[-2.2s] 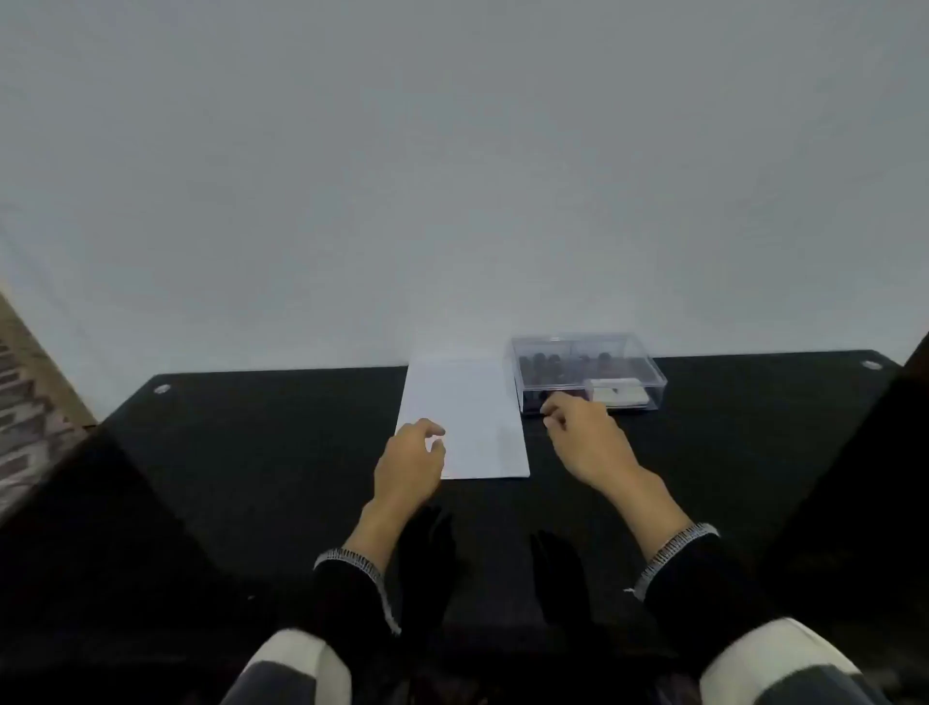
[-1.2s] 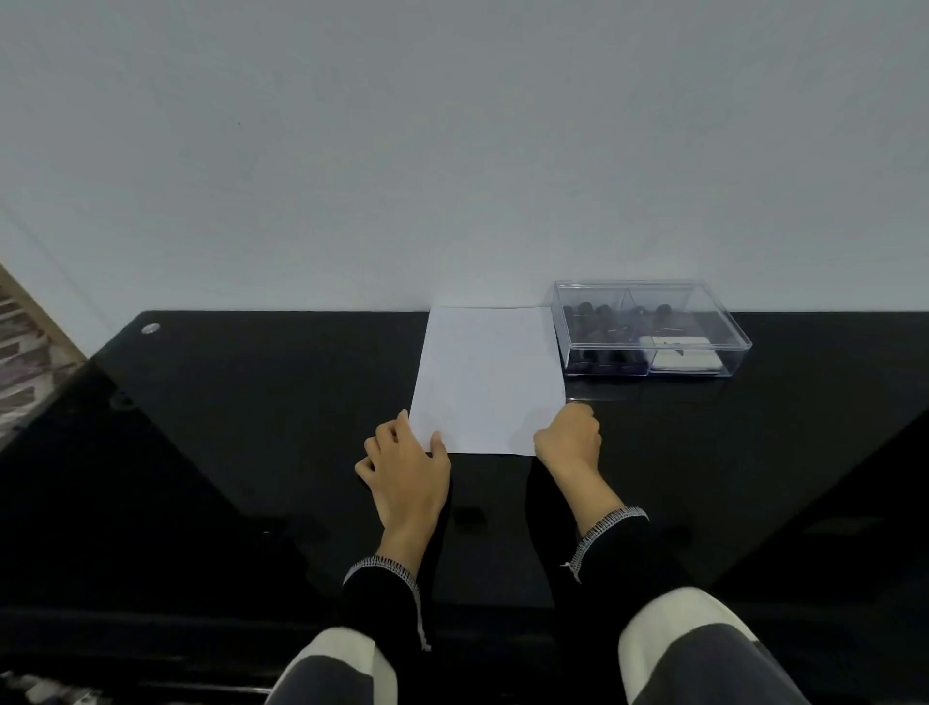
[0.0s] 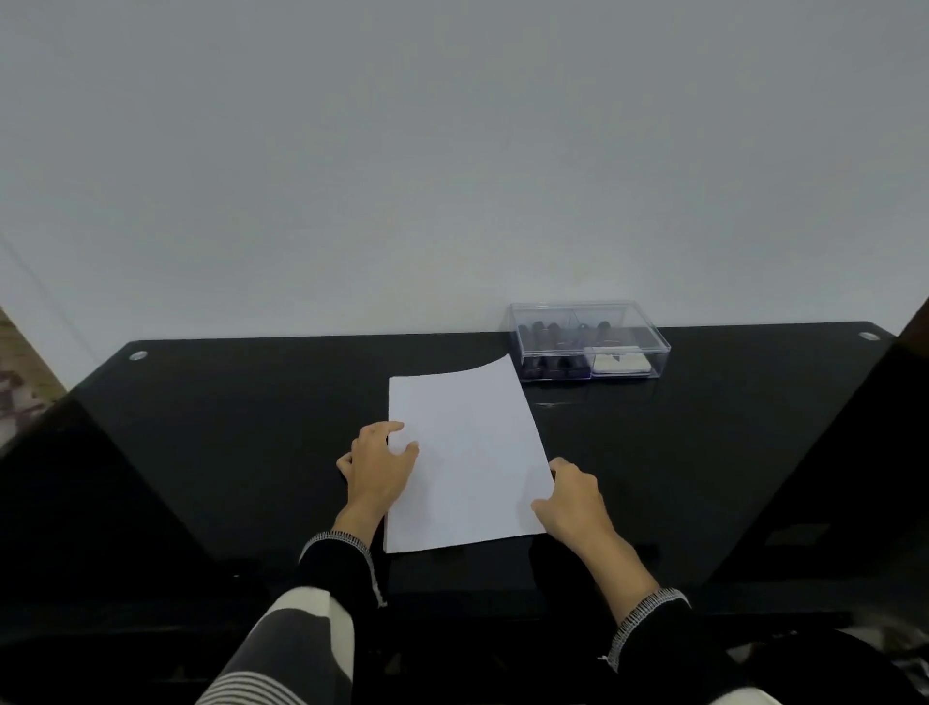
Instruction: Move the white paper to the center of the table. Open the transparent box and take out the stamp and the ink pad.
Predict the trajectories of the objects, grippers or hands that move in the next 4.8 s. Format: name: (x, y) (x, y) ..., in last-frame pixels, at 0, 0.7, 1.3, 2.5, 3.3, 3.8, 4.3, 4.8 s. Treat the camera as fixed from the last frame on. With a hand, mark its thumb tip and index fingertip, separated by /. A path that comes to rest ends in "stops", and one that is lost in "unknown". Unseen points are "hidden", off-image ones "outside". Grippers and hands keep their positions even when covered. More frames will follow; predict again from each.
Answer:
transparent box: (585, 349) (585, 349) (597, 376) (638, 451) (630, 432) (629, 433) (620, 415) (612, 403)
transparent box lid: (586, 327) (586, 327) (598, 356) (670, 390) (588, 338) (586, 349) stops
Artline ink pad: (620, 362) (620, 362) (645, 384) (683, 459) (680, 456) (680, 454) (668, 433) (653, 417)
left hand: (412, 442)/(402, 424) (413, 450)/(408, 432) (414, 453)/(415, 437) (575, 399)/(593, 401) (537, 347)/(549, 350) (548, 352)/(552, 352) (542, 380)/(540, 361) (533, 373)/(533, 354)
right hand: (548, 501)/(542, 484) (568, 386)/(573, 357) (590, 405)/(584, 375) (723, 469)/(764, 438) (722, 434)/(746, 418) (721, 432)/(744, 417) (705, 415)/(728, 401) (689, 388)/(692, 377)

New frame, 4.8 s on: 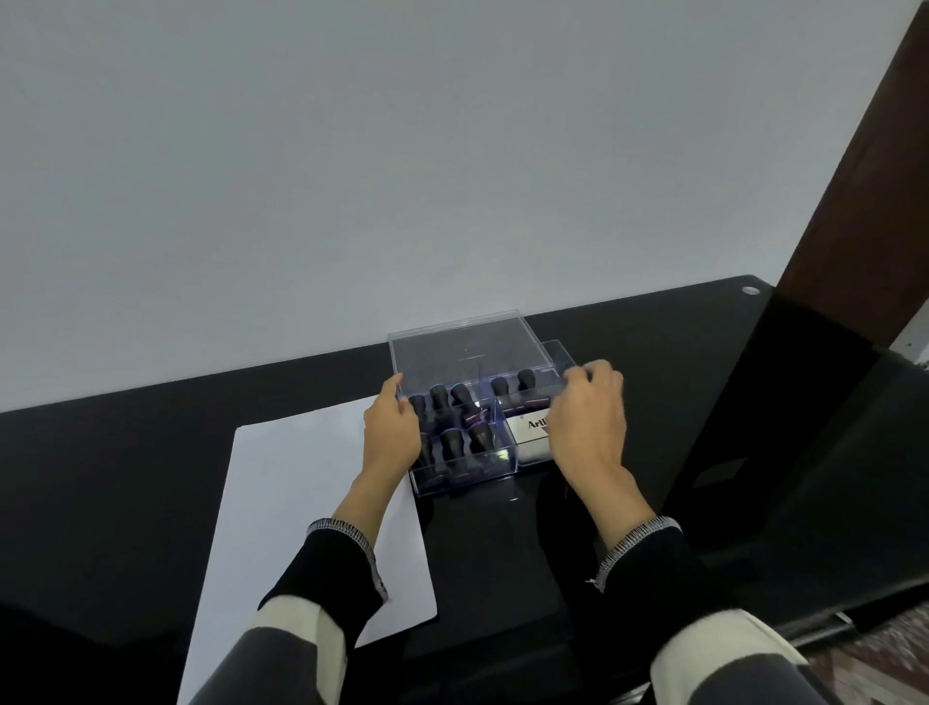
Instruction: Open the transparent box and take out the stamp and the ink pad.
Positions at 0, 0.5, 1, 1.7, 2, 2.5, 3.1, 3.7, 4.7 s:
Artline ink pad: (536, 432) (533, 433) (528, 409) (513, 521) (498, 528) (516, 527) (545, 535) (541, 549) (541, 549)
left hand: (399, 399)/(399, 374) (399, 398)/(397, 374) (401, 395)/(399, 378) (507, 582)/(467, 480) (484, 570)/(461, 508) (508, 600)/(465, 477) (556, 617)/(514, 511) (451, 390)/(465, 385) (451, 444)/(441, 453)
right hand: (568, 393)/(572, 378) (538, 414)/(562, 393) (533, 404)/(537, 361) (537, 499)/(546, 466) (524, 557)/(518, 487) (555, 471)/(536, 501) (582, 481)/(574, 517) (613, 476)/(602, 470) (489, 458)/(484, 407)

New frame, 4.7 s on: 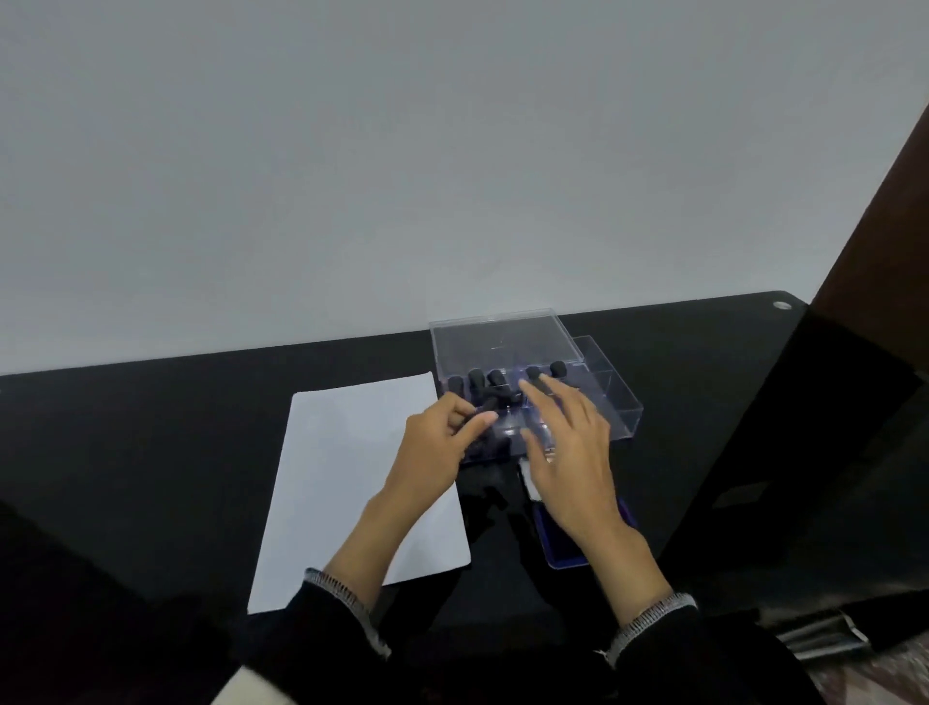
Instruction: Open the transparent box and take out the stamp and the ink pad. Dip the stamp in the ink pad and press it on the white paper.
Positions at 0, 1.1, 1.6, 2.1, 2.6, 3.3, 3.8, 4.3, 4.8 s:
white paper: (361, 481) (380, 484) (397, 502) (381, 516) stops
black stamp with purple top: (486, 406) (457, 435) (483, 444) (569, 479) (577, 496) (574, 500) stops
left hand: (493, 412)/(483, 420) (289, 476)/(292, 469) (300, 501)/(298, 483) (305, 497)/(300, 466) (306, 499)/(303, 470) (306, 499)/(308, 473) (305, 497)/(300, 468) (305, 500)/(308, 473) (307, 500)/(307, 471)
right hand: (524, 429)/(524, 382) (462, 448)/(449, 425) (475, 447)/(466, 422) (556, 471)/(560, 493) (559, 498)/(564, 509) (557, 508)/(560, 510) (556, 509)/(559, 511) (557, 513)/(563, 508) (564, 513)/(570, 510)

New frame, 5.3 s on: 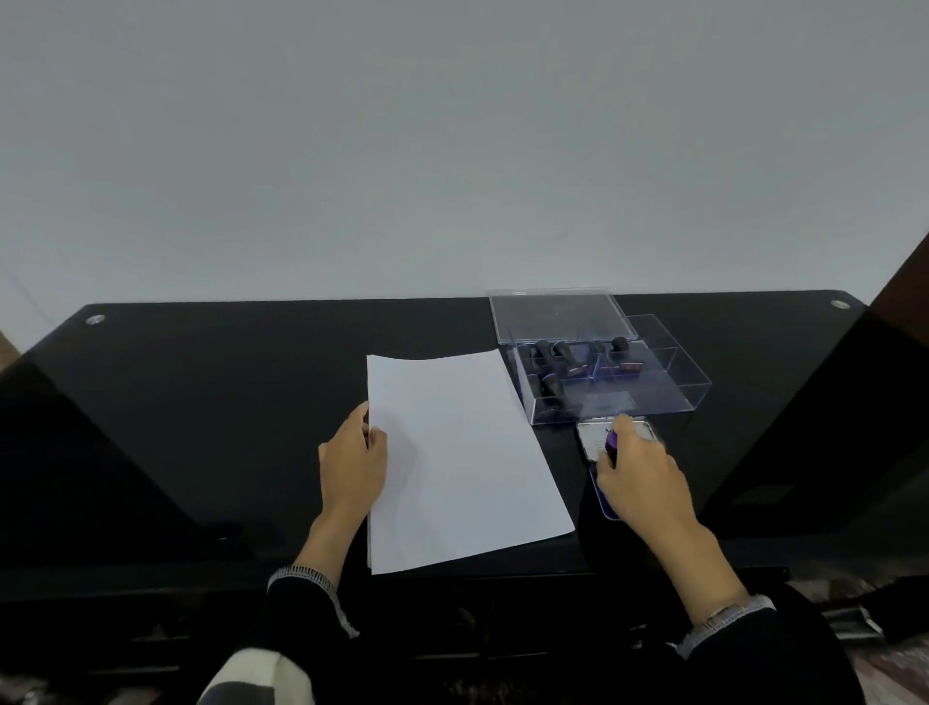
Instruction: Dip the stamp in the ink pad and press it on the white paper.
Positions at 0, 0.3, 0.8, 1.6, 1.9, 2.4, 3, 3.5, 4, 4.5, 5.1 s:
black stamp with purple top: (611, 446) (509, 416) (483, 406) (383, 359) (375, 363) stops
left hand: (375, 429)/(390, 410) (373, 431)/(388, 404) (355, 413)/(349, 399) (366, 404)/(362, 384) (365, 403)/(362, 384) (365, 403)/(361, 384) (367, 403)/(362, 382) (366, 403)/(362, 378) (365, 401)/(362, 379) (366, 403)/(356, 376) (365, 404)/(349, 379)
right hand: (605, 447)/(612, 437) (500, 406)/(511, 415) (480, 392)/(485, 405) (373, 354)/(382, 358) (366, 361)/(376, 360) stops

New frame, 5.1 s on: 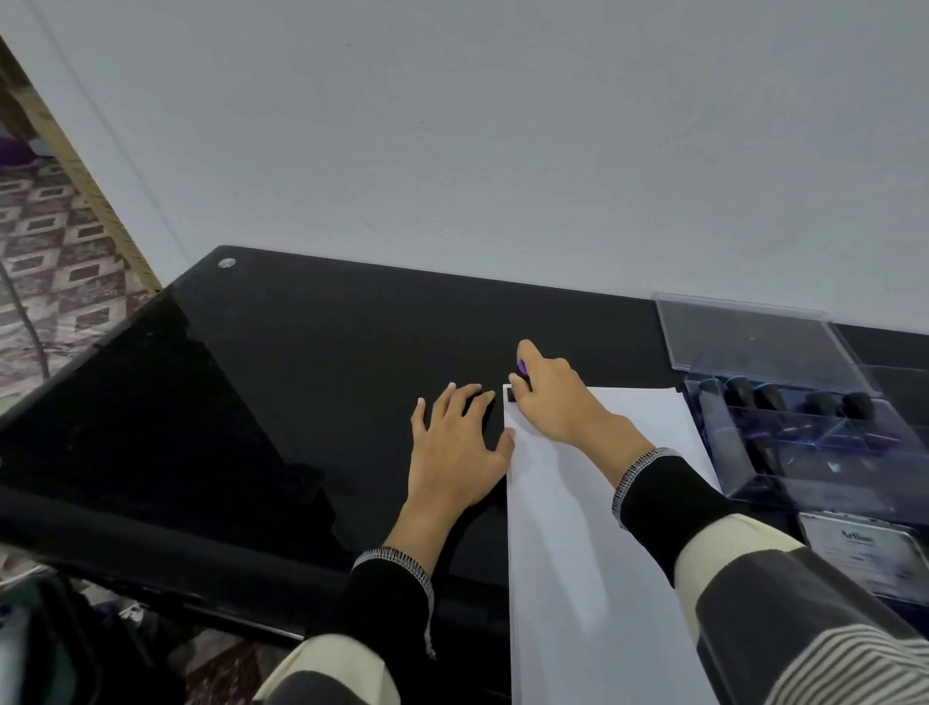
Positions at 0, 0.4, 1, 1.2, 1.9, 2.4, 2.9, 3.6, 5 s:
black stamp with purple top: (520, 376) (522, 376) (638, 392) (636, 403) (816, 456) outside outside outside outside
left hand: (507, 423)/(487, 384) (508, 422)/(488, 383) (508, 422)/(489, 385) (507, 423)/(488, 385) (591, 456)/(601, 446) (907, 703)/(859, 592) (816, 601)/(780, 540) (576, 496)/(504, 458) (601, 516)/(592, 491)
right hand: (511, 376)/(517, 372) (512, 376)/(519, 373) (637, 379)/(634, 387) (634, 392)/(633, 396) (800, 452)/(806, 440) outside outside outside outside

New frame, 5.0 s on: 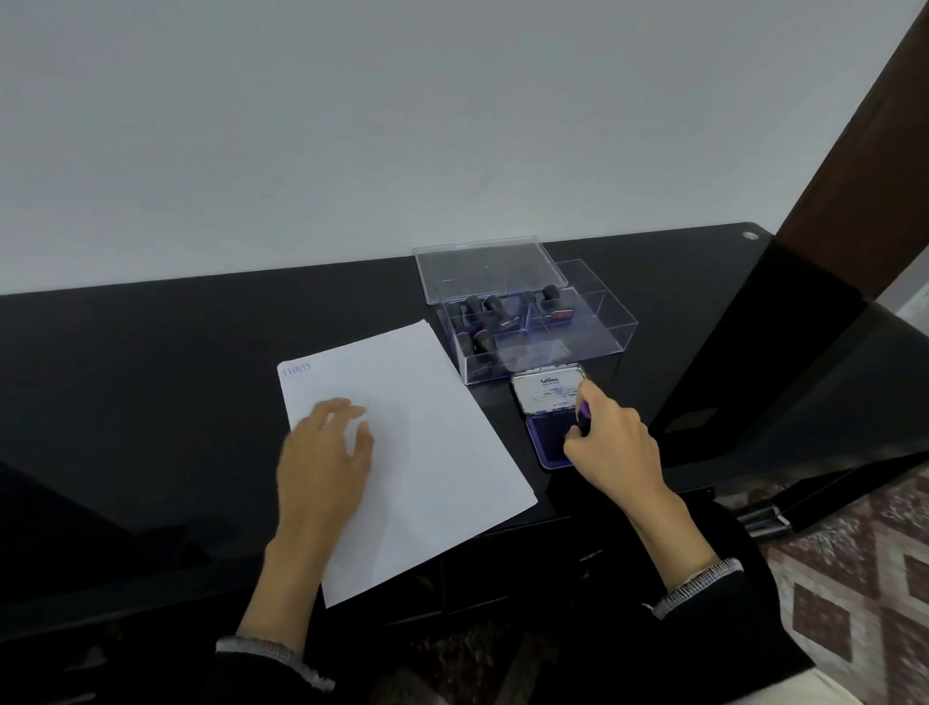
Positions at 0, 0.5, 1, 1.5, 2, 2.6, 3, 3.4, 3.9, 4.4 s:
black stamp with purple top: (584, 416) (582, 417) (574, 417) (380, 360) (311, 332) (295, 363) stops
left hand: (361, 427)/(357, 412) (416, 453)/(416, 422) (363, 417)/(367, 399) (268, 390)/(249, 369) (273, 394)/(257, 370) (273, 396)/(267, 373) (274, 396)/(270, 374) (274, 393)/(270, 373) (284, 398)/(279, 379) (284, 396)/(279, 382)
right hand: (576, 432)/(582, 418) (579, 429)/(582, 415) (580, 431)/(578, 409) (377, 361)/(385, 356) (293, 331)/(307, 334) (288, 365)/(295, 357) stops

